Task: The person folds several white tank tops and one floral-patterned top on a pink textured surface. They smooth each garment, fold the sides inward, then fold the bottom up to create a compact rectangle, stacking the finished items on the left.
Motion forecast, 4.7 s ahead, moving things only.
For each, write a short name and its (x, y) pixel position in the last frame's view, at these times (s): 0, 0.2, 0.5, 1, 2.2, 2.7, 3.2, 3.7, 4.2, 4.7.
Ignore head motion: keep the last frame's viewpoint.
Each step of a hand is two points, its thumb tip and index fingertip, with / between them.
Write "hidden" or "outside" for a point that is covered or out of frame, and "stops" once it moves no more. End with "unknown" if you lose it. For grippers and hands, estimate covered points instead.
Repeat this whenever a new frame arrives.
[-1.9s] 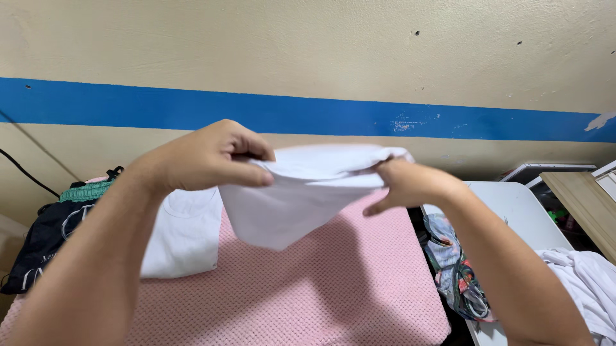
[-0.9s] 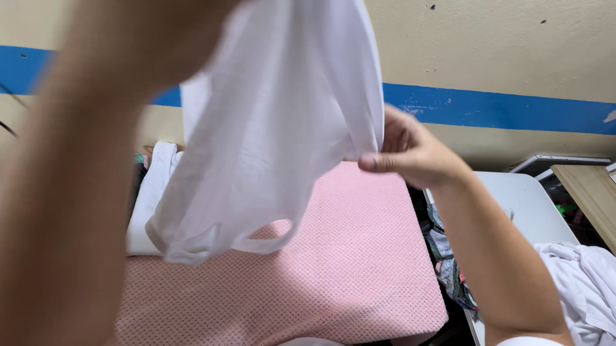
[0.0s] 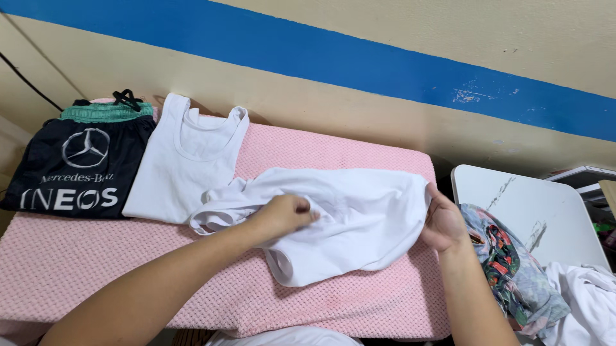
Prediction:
white tank top: (332, 221) (361, 185) (437, 131) (408, 140) (345, 221) (332, 221) (327, 226) (331, 218) (331, 222) (321, 226)
left hand: (319, 214)/(307, 216) (306, 131)/(311, 136) outside/(319, 24) outside/(293, 3) (247, 204)/(253, 187) (208, 217)/(199, 209) (180, 217)/(176, 215) (197, 235)/(195, 227) (182, 227)/(179, 226) (210, 183)/(197, 176)
right hand: (434, 183)/(409, 182) (500, 164)/(462, 152) outside outside (382, 235)/(395, 213) (331, 223)/(343, 190) (331, 224)/(343, 191) (331, 222)/(340, 192) (266, 323)/(269, 309) (348, 190)/(352, 177)

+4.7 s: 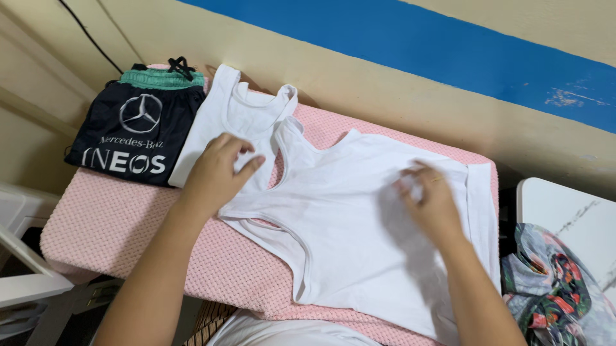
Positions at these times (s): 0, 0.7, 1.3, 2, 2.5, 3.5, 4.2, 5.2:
white tank top: (364, 223) (353, 227) (374, 232) (374, 246) (398, 249) (562, 144) (392, 244) (369, 223)
left hand: (259, 161)/(247, 152) (247, 130)/(236, 114) (356, 143)/(348, 129) (355, 176)/(342, 182) (355, 153)/(343, 172) outside (331, 179)/(347, 119) (270, 181)/(251, 171)
right hand: (400, 190)/(407, 177) (471, 175)/(480, 173) (530, 178)/(519, 182) (523, 219)/(526, 209) (560, 234)/(565, 229) outside (563, 199)/(581, 177) (373, 172)/(395, 145)

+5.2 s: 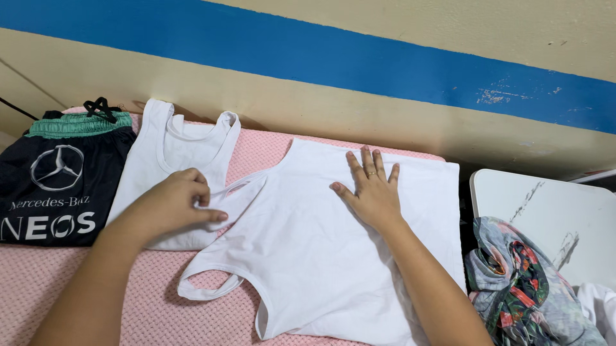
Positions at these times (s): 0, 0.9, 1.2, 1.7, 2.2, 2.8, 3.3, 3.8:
white tank top: (332, 245) (344, 241) (344, 241) (344, 241) (337, 234) (339, 236) stops
left hand: (224, 216)/(202, 208) (338, 173)/(339, 148) (309, 152)/(306, 129) (219, 241)/(201, 231) (211, 284)/(209, 254) (185, 244)/(190, 206) (267, 333)/(273, 315) outside/(274, 336)
right hand: (331, 187)/(350, 155) (340, 192)/(356, 161) (418, 175)/(443, 155) (442, 274)/(464, 253) (436, 285)/(455, 263) (436, 288)/(454, 266) outside/(465, 341) outside

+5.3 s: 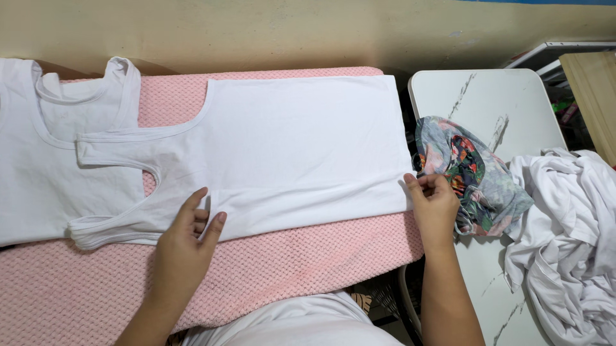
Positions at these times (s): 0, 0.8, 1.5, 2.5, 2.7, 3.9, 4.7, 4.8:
white tank top: (274, 159) (266, 155) (268, 157) (278, 162) (274, 162) (280, 177) (273, 180) (273, 179)
left hand: (224, 218)/(208, 197) (212, 208)/(217, 191) (225, 219)/(225, 188) (232, 116)/(228, 101) (217, 83)/(213, 72) (281, 165)/(272, 134) (269, 165)/(246, 130) (270, 167)/(247, 131)
right hand: (407, 176)/(421, 184) (424, 169)/(423, 167) (397, 171)/(408, 158) (394, 107)/(392, 95) (385, 85)/(379, 70) (303, 162)/(306, 132) (376, 146)/(394, 136) (382, 156)/(398, 149)

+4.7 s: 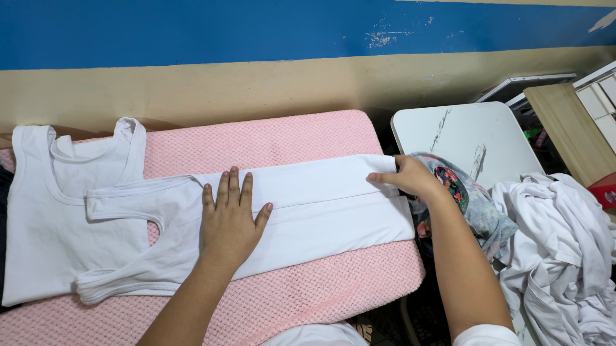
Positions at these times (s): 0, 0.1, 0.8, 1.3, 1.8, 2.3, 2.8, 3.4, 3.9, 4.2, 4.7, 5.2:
white tank top: (274, 219) (274, 217) (326, 212) (288, 223) (254, 227) (216, 231) (153, 241) (79, 195) (97, 206) (102, 206) (110, 207) (108, 208)
left hand: (270, 205)/(247, 174) (271, 207)/(248, 175) (327, 239)/(313, 204) (276, 224)/(278, 198) (197, 253)/(179, 203) (251, 228)/(262, 215) (121, 260)/(160, 220) (58, 233)/(64, 207) (93, 265)/(63, 245) (99, 285)/(34, 282) (68, 292)/(14, 300) (39, 282)/(38, 274)
right hand: (370, 179)/(387, 168) (376, 188)/(392, 179) (445, 163)/(441, 159) (318, 201)/(308, 190) (320, 213)/(329, 191) (269, 254)/(269, 203) (272, 219)/(218, 251) (118, 185)/(112, 156) (131, 181)/(130, 149) (136, 170)/(130, 133) (168, 219)/(178, 190) (161, 231)/(175, 204)

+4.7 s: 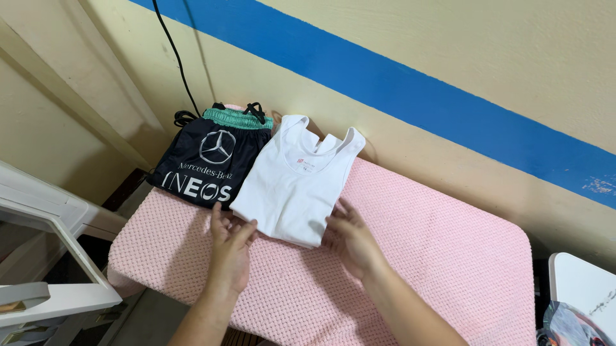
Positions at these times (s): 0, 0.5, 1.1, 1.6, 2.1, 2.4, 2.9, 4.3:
white tank top: (296, 185) (297, 184) (301, 195) (307, 222) (312, 212) (331, 119) (310, 219) (305, 222)
left hand: (251, 223)/(216, 206) (244, 206)/(239, 200) (247, 224)/(251, 226) (250, 260)/(243, 262) (270, 229)/(268, 198) (283, 111)/(275, 75) (260, 252)/(256, 220) (307, 298)/(303, 263)
right hand: (330, 217)/(337, 199) (325, 223)/(334, 208) (326, 247)/(330, 226) (345, 276)/(356, 278) (358, 245)/(351, 217) (402, 142)/(396, 109) (344, 272)/(345, 234) (315, 161)/(318, 141)

